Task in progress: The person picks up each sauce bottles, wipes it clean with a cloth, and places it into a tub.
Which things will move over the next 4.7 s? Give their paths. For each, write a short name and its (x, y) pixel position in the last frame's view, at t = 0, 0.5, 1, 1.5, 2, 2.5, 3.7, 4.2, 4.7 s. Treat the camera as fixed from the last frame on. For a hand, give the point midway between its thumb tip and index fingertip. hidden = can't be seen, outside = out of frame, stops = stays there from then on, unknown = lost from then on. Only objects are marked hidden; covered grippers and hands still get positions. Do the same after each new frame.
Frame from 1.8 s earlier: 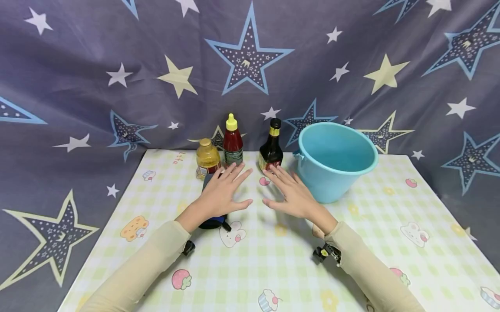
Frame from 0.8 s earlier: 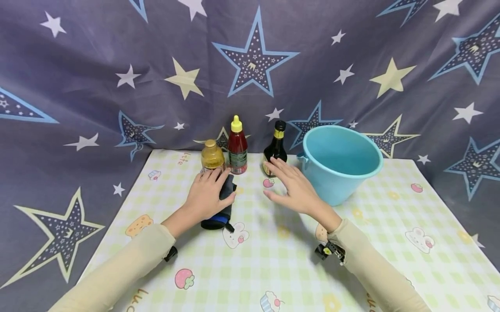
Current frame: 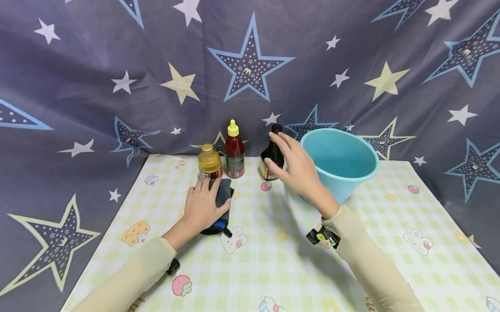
dark soy sauce bottle: (271, 156) (271, 156) (271, 156) (269, 158) (270, 156) (270, 157) (266, 159) (260, 169) (260, 170)
grey cloth with blue trim: (220, 207) (220, 207) (220, 207) (220, 207) (218, 203) (218, 203) (216, 202) (217, 198) (218, 195)
right hand: (261, 146) (259, 130) (262, 123) (264, 126) (266, 129) (267, 130) (263, 136) (257, 147) (255, 151)

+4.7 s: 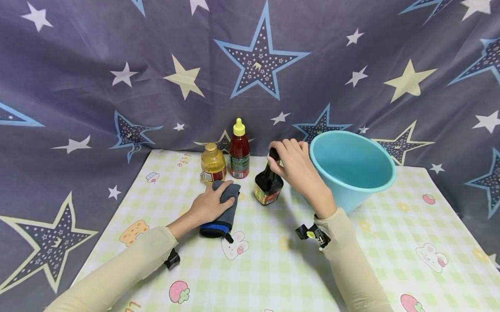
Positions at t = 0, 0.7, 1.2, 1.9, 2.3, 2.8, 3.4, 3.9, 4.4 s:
grey cloth with blue trim: (221, 211) (226, 207) (227, 207) (228, 207) (229, 206) (229, 193) (241, 171) (249, 167) (253, 171)
left hand: (227, 188) (235, 189) (235, 190) (238, 195) (239, 197) (236, 180) (245, 155) (251, 152) (255, 155)

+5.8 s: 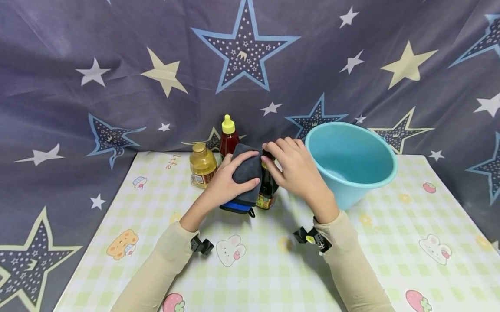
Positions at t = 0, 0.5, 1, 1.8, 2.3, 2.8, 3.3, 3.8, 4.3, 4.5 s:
grey cloth with blue trim: (243, 179) (240, 183) (237, 186) (233, 194) (231, 179) (242, 178) (245, 182) (242, 184) (237, 185) (237, 185)
left hand: (253, 166) (250, 171) (247, 175) (244, 183) (240, 167) (247, 163) (251, 169) (249, 173) (245, 180) (244, 181)

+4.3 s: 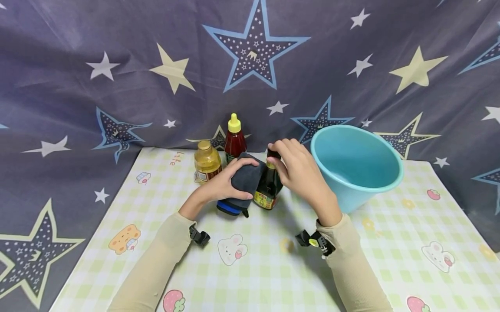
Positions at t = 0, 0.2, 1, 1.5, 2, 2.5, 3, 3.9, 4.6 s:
grey cloth with blue trim: (241, 185) (241, 185) (239, 190) (238, 191) (237, 190) (234, 176) (244, 176) (249, 182) (247, 186)
left hand: (249, 179) (249, 180) (248, 182) (247, 183) (247, 182) (243, 165) (249, 161) (256, 168) (256, 174)

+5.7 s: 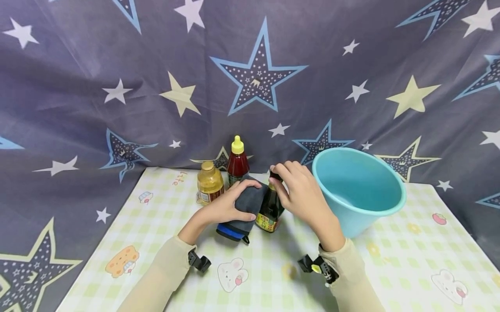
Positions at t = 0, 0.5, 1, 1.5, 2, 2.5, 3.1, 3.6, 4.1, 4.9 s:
grey cloth with blue trim: (243, 209) (242, 211) (240, 216) (238, 219) (238, 213) (236, 200) (246, 196) (246, 193) (246, 192) (254, 197)
left hand: (253, 200) (251, 200) (250, 204) (249, 208) (247, 200) (245, 188) (251, 183) (249, 175) (239, 167) (253, 178)

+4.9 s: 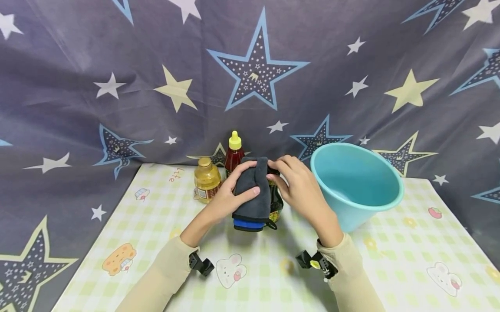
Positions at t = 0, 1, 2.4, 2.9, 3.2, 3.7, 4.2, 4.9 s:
grey cloth with blue trim: (252, 193) (246, 198) (239, 202) (236, 204) (235, 206) (231, 212) (230, 199) (240, 186)
left hand: (251, 174) (253, 183) (249, 190) (245, 193) (244, 194) (242, 201) (240, 188) (244, 171)

